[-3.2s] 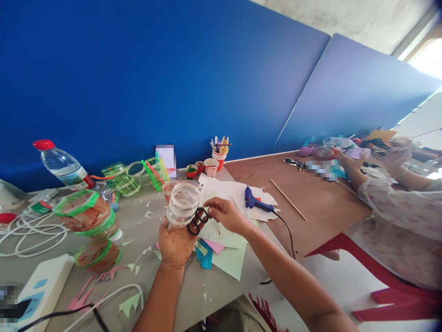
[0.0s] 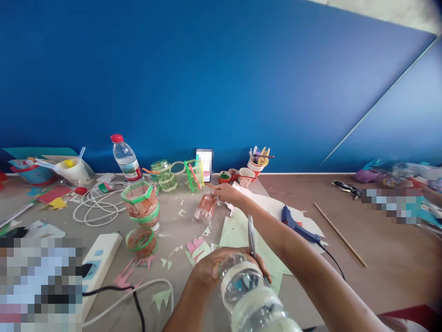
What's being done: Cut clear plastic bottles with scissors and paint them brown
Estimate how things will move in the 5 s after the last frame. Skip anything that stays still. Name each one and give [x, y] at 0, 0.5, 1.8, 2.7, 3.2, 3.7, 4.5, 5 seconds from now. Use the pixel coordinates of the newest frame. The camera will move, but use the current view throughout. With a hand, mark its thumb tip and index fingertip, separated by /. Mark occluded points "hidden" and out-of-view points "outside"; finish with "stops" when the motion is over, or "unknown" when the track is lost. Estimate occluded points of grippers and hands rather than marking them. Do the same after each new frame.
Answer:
clear plastic bottle section with tape bands: [253, 299] [249, 300] [241, 289] [234, 238] [231, 221] [237, 222] [233, 213] [243, 217]
black-handled scissors: [253, 249] [254, 254] [248, 248] [238, 241] [234, 238] [244, 237] [264, 207] [267, 204]
small brown-painted plastic cup: [206, 207] [187, 197] [165, 200] stops
left hand: [218, 275]/[262, 276] [217, 276]/[263, 285] [208, 270]/[257, 287] unknown
right hand: [213, 194]/[214, 196] [194, 187]/[188, 190] [171, 198]/[164, 200] [211, 199]/[205, 200] [235, 231]/[235, 232] [248, 226]/[245, 226] [255, 214]/[258, 197] [257, 211]/[260, 197]

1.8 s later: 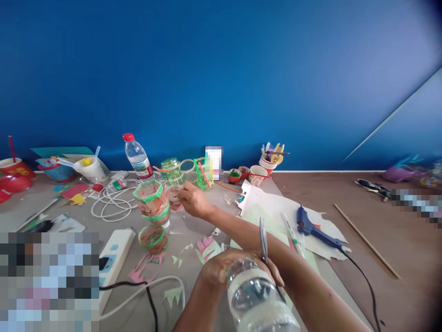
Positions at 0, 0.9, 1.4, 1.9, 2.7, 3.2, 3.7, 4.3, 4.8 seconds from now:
clear plastic bottle section with tape bands: [257, 299] [247, 241] [244, 222] [250, 223] [244, 214] [256, 218] [257, 224] [236, 220] [232, 217]
black-handled scissors: [264, 255] [252, 244] [247, 241] [257, 240] [279, 208] [283, 205] [281, 207] [280, 209] [256, 223]
right hand: [181, 197]/[174, 198] [221, 198]/[216, 199] [248, 233]/[247, 234] [262, 229]/[258, 228] [268, 216]/[272, 197] [271, 212]/[274, 197] [270, 214]/[271, 200] [269, 217]/[266, 200] [255, 235]/[248, 218]

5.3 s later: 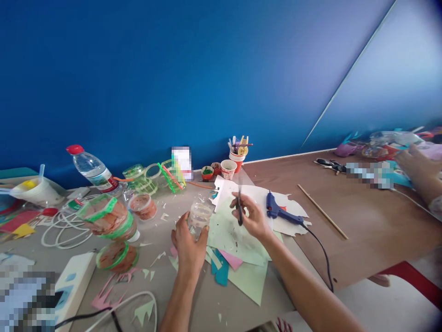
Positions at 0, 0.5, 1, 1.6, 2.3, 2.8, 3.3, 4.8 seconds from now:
clear plastic bottle section with tape bands: [199, 219] [212, 222] [220, 231] [215, 233] [207, 232] [210, 238] [208, 233] [212, 222]
black-handled scissors: [240, 203] [227, 212] [239, 203] [234, 208] [230, 219] [230, 225] [227, 221] [231, 204]
left hand: [202, 226]/[189, 213] [218, 231]/[201, 213] [196, 217]/[208, 219] [207, 223]/[213, 223] [203, 221]/[204, 214] [207, 227]/[205, 217] [204, 225]/[204, 214] [215, 231]/[201, 212]
right hand: [233, 212]/[229, 197] [225, 220]/[221, 204] [232, 213]/[230, 198] [227, 219]/[224, 202] [234, 227]/[220, 214] [238, 232]/[221, 221] [239, 230]/[222, 215] [231, 212]/[221, 203]

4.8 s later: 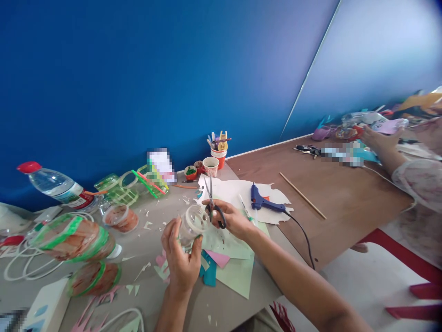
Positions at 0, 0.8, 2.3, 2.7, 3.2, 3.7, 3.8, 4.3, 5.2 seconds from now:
clear plastic bottle section with tape bands: [193, 226] [201, 232] [181, 230] [181, 231] [180, 229] [181, 230] [185, 230] [185, 231] [171, 229]
black-handled scissors: [211, 204] [216, 204] [203, 225] [203, 224] [203, 227] [203, 226] [205, 223] [207, 222] [217, 205]
left hand: [198, 234]/[179, 218] [205, 239]/[190, 219] [190, 229]/[169, 219] [190, 229]/[169, 218] [190, 229]/[168, 220] [190, 229]/[170, 218] [192, 230]/[173, 218] [194, 231]/[175, 218] [184, 228]/[158, 218]
right hand: [210, 213]/[202, 204] [212, 217]/[206, 203] [206, 235]/[207, 234] [205, 239]/[205, 231] [203, 238]/[207, 236] [204, 234]/[208, 233] [204, 235]/[209, 232] [207, 231]/[209, 228] [210, 212]/[207, 209]

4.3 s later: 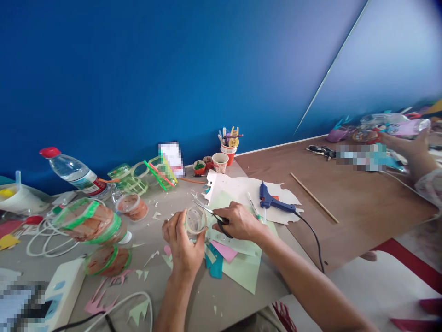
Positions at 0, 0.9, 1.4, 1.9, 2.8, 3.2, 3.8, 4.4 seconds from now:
clear plastic bottle section with tape bands: [195, 222] [180, 220] [197, 223] [203, 220] [209, 225] [209, 222] [195, 219] [186, 218]
black-handled scissors: [215, 216] [226, 199] [220, 209] [221, 206] [224, 204] [226, 201] [226, 197] [211, 217]
left hand: [203, 224]/[186, 209] [194, 220]/[169, 208] [208, 229]/[185, 209] [202, 227]/[188, 207] [204, 226]/[195, 208] [205, 226]/[194, 214] [204, 224]/[190, 210] [194, 219]/[171, 210]
right hand: [216, 224]/[218, 222] [220, 206]/[216, 203] [213, 226]/[204, 207] [214, 221]/[207, 204] [219, 213]/[210, 202] [219, 209]/[213, 197] [219, 204]/[216, 194] [211, 232]/[208, 220]

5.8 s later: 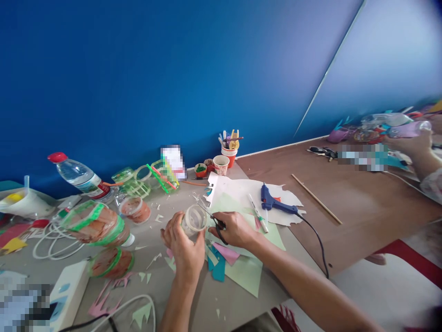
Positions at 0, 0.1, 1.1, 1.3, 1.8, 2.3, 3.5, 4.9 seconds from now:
clear plastic bottle section with tape bands: [195, 221] [194, 220] [202, 223] [201, 223] [207, 227] [208, 231] [189, 224] [199, 221]
black-handled scissors: [214, 219] [214, 219] [219, 215] [220, 215] [224, 216] [226, 219] [227, 202] [229, 209]
left hand: [200, 223]/[183, 212] [201, 223]/[183, 212] [204, 227]/[193, 212] [204, 229]/[194, 213] [208, 234]/[201, 214] [211, 241]/[206, 218] [171, 217]/[188, 211] [181, 217]/[193, 208]
right hand: [212, 228]/[214, 227] [213, 227]/[214, 225] [218, 223]/[221, 220] [220, 221]/[221, 220] [222, 222]/[218, 213] [224, 224]/[221, 219] [228, 212]/[227, 194] [234, 222]/[223, 207]

